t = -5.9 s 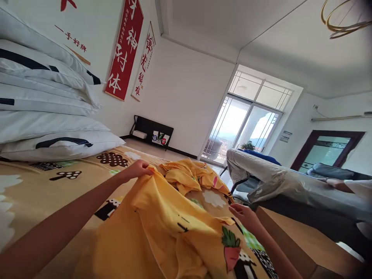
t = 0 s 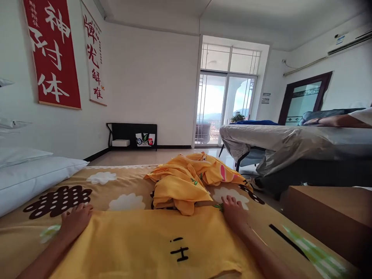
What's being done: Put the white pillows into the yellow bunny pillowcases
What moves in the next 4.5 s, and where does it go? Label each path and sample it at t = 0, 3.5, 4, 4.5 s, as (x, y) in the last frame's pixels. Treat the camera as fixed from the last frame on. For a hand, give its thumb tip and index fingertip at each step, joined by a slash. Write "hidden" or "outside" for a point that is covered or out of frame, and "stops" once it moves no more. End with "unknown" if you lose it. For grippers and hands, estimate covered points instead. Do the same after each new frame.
yellow bunny pillowcase: (157, 244) hidden outside outside

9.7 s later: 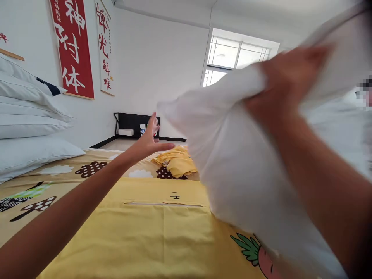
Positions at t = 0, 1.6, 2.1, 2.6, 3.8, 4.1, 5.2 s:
yellow bunny pillowcase: (157, 229) (157, 229) (157, 229) (157, 229) (140, 224) (136, 227) hidden
white pillow: hidden (231, 166) (223, 193) (231, 195) (216, 189) (214, 188) (203, 193)
left hand: (171, 146)/(158, 114) (198, 174)/(200, 175) (173, 182)/(174, 181) (175, 176)/(171, 178) (155, 207)/(150, 213) (140, 212)/(142, 213) unknown

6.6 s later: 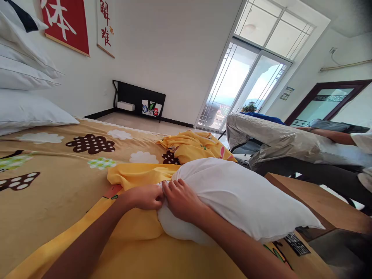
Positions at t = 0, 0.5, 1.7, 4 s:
yellow bunny pillowcase: (134, 229) (124, 208) (140, 228) (116, 258)
white pillow: (232, 200) (230, 191) (231, 200) (239, 206)
left hand: (157, 207)/(155, 211) (158, 228)/(157, 230) (163, 191)/(152, 197) (154, 192)/(149, 188)
right hand: (166, 199)/(164, 190) (172, 197)/(158, 174) (149, 211)/(149, 203) (169, 224)/(161, 188)

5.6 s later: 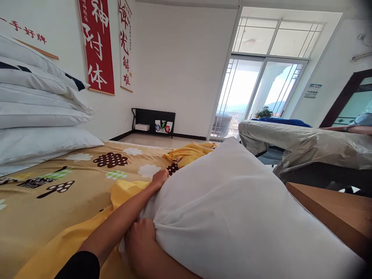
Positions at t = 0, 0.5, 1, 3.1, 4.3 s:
yellow bunny pillowcase: (110, 217) (121, 239) (114, 257) (149, 249) (130, 237)
white pillow: (232, 217) (237, 216) (229, 220) (230, 206) (249, 228)
left hand: (169, 177)/(168, 178) (150, 186)/(150, 182) (147, 223)/(142, 227) (168, 209)/(162, 218) (161, 196)/(162, 193)
right hand: (125, 243)/(124, 240) (162, 202)/(158, 190) (162, 241)/(157, 218) unknown

